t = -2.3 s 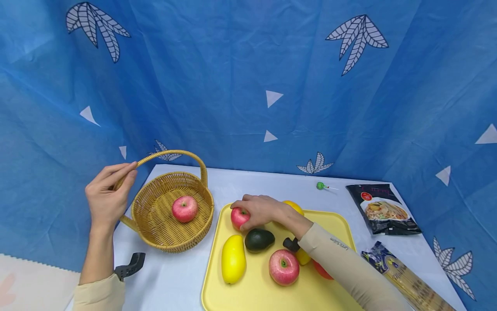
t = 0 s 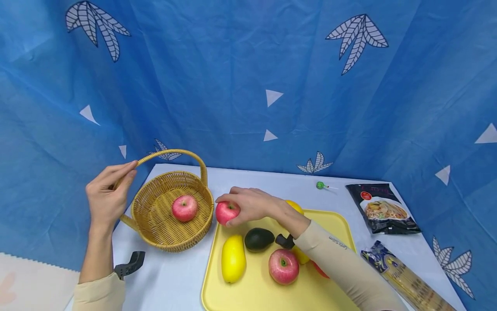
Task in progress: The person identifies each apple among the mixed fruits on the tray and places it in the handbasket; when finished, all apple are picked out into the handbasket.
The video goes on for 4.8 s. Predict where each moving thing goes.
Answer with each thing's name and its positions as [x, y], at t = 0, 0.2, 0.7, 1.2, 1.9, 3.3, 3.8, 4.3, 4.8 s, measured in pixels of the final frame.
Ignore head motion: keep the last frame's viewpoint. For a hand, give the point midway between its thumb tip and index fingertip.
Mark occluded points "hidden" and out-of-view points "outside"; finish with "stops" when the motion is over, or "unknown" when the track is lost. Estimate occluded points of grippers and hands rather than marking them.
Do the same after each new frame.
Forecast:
red apple: [228, 213] [226, 213] [223, 212] [219, 212] [211, 212] [189, 219] [184, 223] stops
right hand: [219, 216] [219, 216] [215, 215] [210, 215] [202, 216] [179, 224] [174, 228] stops

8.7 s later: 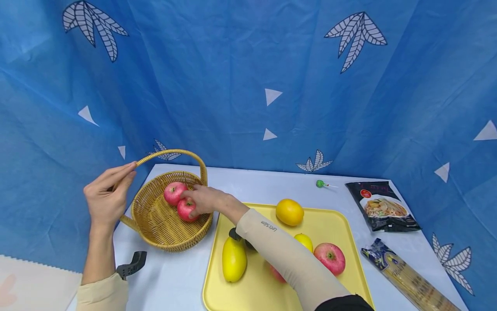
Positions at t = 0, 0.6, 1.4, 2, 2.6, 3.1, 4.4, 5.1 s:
red apple: [276, 274] [276, 274] [276, 274] [276, 274] [276, 274] [276, 274] [276, 274] [278, 263]
right hand: [180, 210] [182, 209] [186, 213] [199, 225] [218, 228] [236, 233] [276, 253] [275, 269]

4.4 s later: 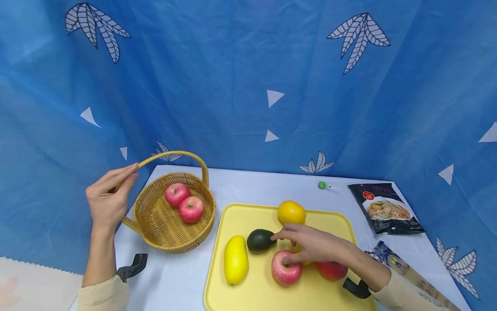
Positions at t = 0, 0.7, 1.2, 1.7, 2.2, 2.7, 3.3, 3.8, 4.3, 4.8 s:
red apple: [287, 268] [285, 268] [285, 270] [285, 271] [284, 272] [283, 272] [279, 271] [275, 269] [270, 266] [267, 263]
right hand: [277, 255] [277, 271] [280, 276] [279, 278] [278, 278] [277, 278] [272, 276] [268, 274] [264, 271] [259, 267]

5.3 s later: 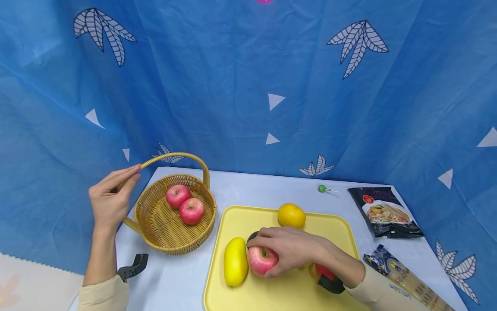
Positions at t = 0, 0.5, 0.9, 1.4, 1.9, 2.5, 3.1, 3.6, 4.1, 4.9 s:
red apple: [262, 258] [259, 255] [257, 254] [253, 253] [247, 252] [240, 249] [234, 246] [228, 243] [222, 241] [211, 235]
right hand: [255, 265] [251, 261] [248, 260] [245, 259] [238, 258] [231, 256] [225, 251] [218, 248] [213, 247] [201, 240]

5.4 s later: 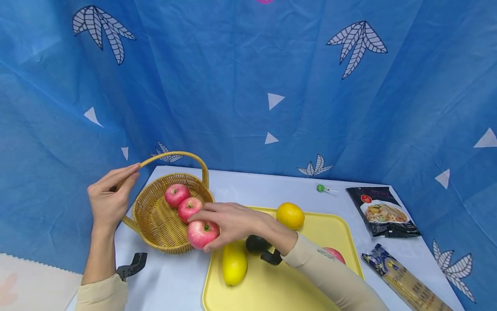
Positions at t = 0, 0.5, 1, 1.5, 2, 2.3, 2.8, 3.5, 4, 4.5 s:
red apple: [203, 233] [197, 233] [193, 231] [188, 229] [183, 228] [182, 228] [182, 230] [186, 227] [188, 226] [190, 225]
right hand: [193, 238] [187, 239] [183, 237] [176, 234] [172, 232] [171, 231] [171, 234] [177, 231] [179, 230] [181, 229]

